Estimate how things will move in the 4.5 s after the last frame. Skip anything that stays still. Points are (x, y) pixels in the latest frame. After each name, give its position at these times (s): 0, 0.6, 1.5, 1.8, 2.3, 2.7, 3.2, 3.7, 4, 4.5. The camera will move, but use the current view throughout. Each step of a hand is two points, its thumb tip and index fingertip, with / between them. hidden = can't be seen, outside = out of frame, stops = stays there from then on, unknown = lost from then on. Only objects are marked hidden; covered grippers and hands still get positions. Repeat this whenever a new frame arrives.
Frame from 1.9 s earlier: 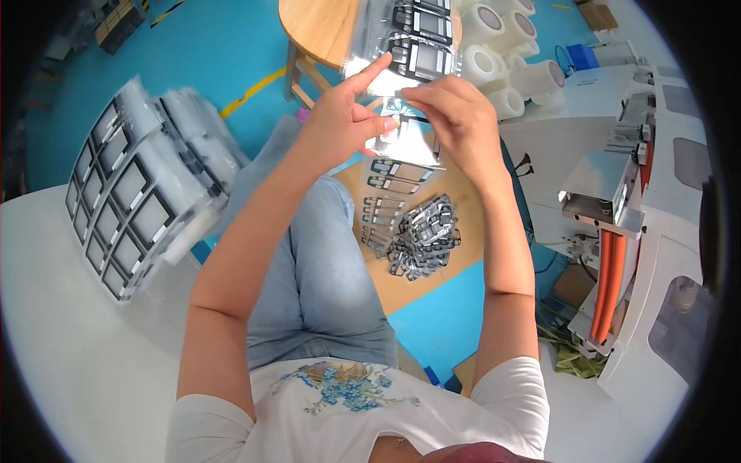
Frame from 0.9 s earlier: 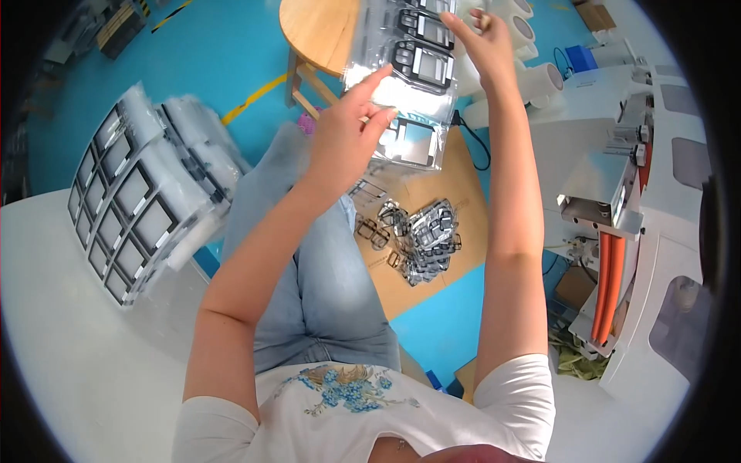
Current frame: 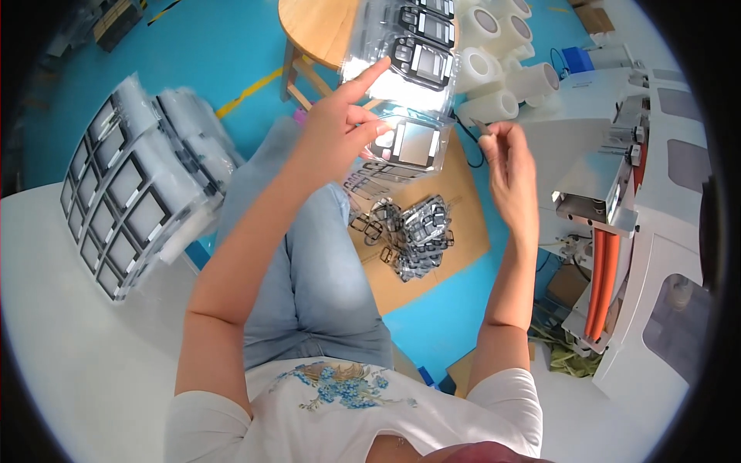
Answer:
long clear film strip with black frames: (394, 174) (399, 170) (406, 191) (426, 180) (399, 172) (398, 189) (412, 200) (415, 174) (393, 177) (390, 183)
small thin cutting blade: (479, 126) (478, 22) (470, 134) (479, 89) (488, 28) (398, 109) hidden hidden hidden (385, 102)
left hand: (387, 130)/(382, 70) (397, 132)/(379, 74) (399, 140)/(384, 79) (401, 195)/(409, 178) (394, 129)/(386, 76) (395, 140)/(387, 72) (404, 151)/(395, 97) (396, 134)/(388, 102) (383, 129)/(378, 76) (384, 135)/(382, 76)
right hand: (478, 146)/(481, 133) (468, 17)/(473, 21) (474, 156)/(480, 140) (473, 138)/(476, 137) (466, 23)/(475, 22) (421, 125)/(413, 110) (451, 201)/(458, 178) (493, 4)/(489, 13) (476, 47)/(481, 52) (427, 128)/(418, 113)

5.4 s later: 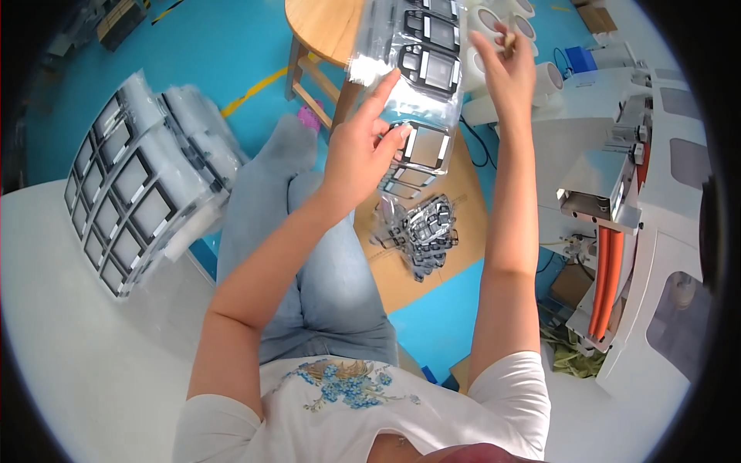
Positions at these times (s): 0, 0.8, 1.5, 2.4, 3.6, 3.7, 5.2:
long clear film strip with black frames: (412, 176) (415, 193) (420, 177) (405, 184) stops
small thin cutting blade: (506, 42) (484, 146) hidden (481, 137) (409, 103) (405, 103) (423, 104)
left hand: (404, 136)/(389, 78) (409, 143)/(396, 83) (411, 144)/(400, 98) (402, 141)/(393, 78) stops
right hand: (481, 37)/(494, 36) (477, 168)/(486, 152) (482, 7)/(484, 17) (494, 147)/(494, 136) (439, 120)/(427, 103) (439, 122)/(426, 106) (444, 118)/(441, 104)

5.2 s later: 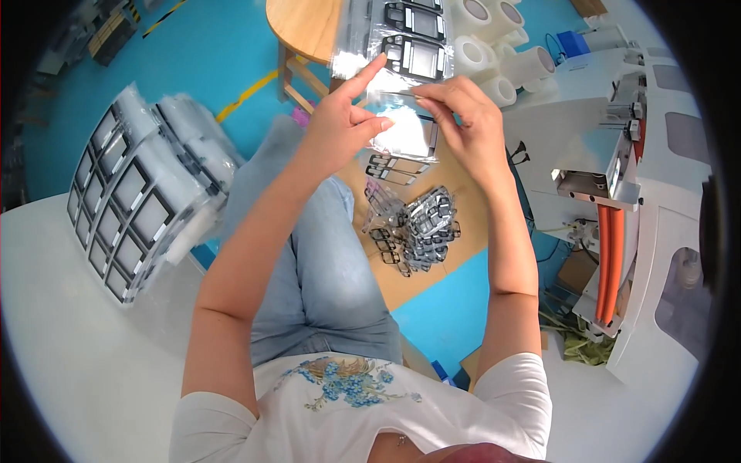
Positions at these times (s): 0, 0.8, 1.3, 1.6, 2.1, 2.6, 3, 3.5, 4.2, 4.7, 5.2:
long clear film strip with black frames: (397, 171) (402, 170) (401, 173) (391, 177) (398, 184) (439, 192) (398, 174) (393, 178) (420, 177) (404, 181) (409, 187)
small thin cutting blade: (403, 94) (458, 39) (484, 16) (417, 90) (486, 128) hidden hidden hidden (494, 7) (413, 101) (456, 47)
left hand: (386, 124)/(376, 66) (391, 125)/(378, 69) (396, 116)/(379, 66) (390, 126)/(380, 69) (394, 134)/(379, 72) (425, 165)/(422, 130) (388, 128)/(372, 69) (386, 130)/(374, 67) (406, 141)/(372, 76) (395, 130)/(381, 67) (394, 142)/(377, 78)
right hand: (426, 106)/(420, 92) (429, 168)/(439, 165) (461, 11)/(471, 14) (440, 101)/(433, 87) (482, 153)/(489, 142) (551, 0)/outside (474, 52)/(472, 50) (452, 124)/(441, 109) outside/(472, 4) (432, 112)/(426, 99) (463, 166)/(471, 148)

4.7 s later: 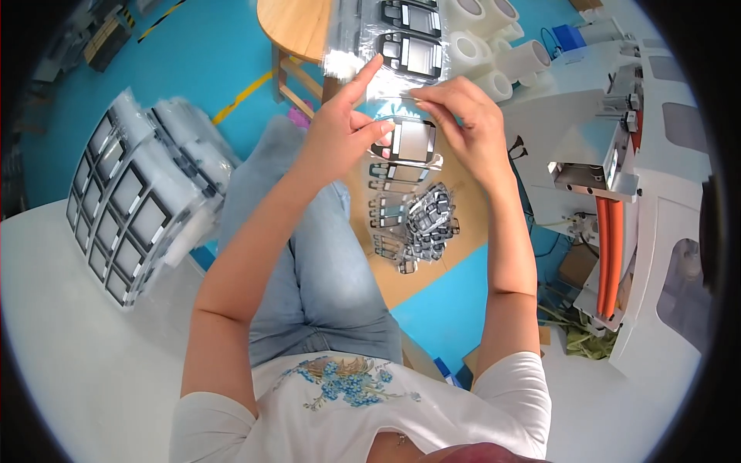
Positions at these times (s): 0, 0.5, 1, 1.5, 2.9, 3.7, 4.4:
long clear film strip with black frames: (399, 177) (404, 183) (410, 173) (399, 176) (445, 229) (403, 141) (392, 138)
stack of cut film sheets with black frames: (391, 39) (391, 39) (391, 39) (391, 39) (389, 28) (351, 10) (359, 20)
small thin cutting blade: (405, 96) (448, 41) (482, 1) (399, 93) hidden hidden hidden
left hand: (389, 126)/(373, 63) (388, 138)/(369, 75) (407, 125)/(383, 68) (389, 126)/(374, 64) (411, 15)/outside (369, 0)/(362, 13) (362, 6)/(356, 17)
right hand: (425, 107)/(419, 94) (458, 160)/(466, 142) outside (424, 102)/(417, 89) (466, 172)/(457, 173) (383, 13)/(381, 26) (415, 36)/(403, 41)

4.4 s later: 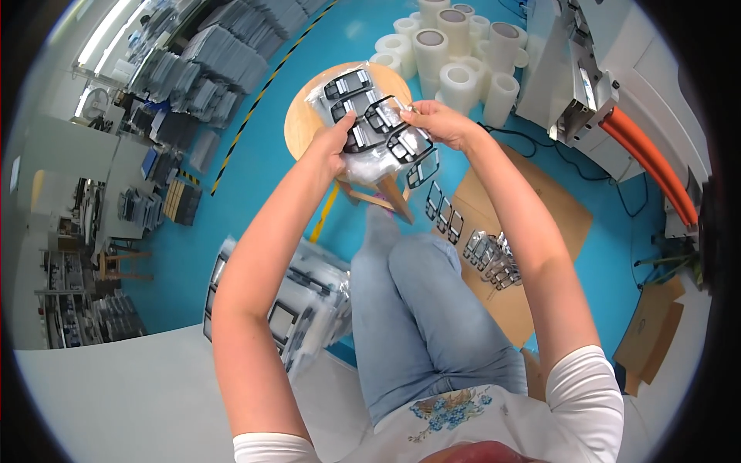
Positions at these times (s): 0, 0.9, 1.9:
long clear film strip with black frames: (434, 197) (427, 207) (460, 265)
stack of cut film sheets with black frames: (361, 122) (359, 122) (290, 128)
left hand: (353, 113)/(357, 121) (358, 109)/(359, 114) (302, 90)/(251, 95)
right hand: (397, 113)/(395, 121) (410, 129)/(398, 136) (417, 268)/(422, 273)

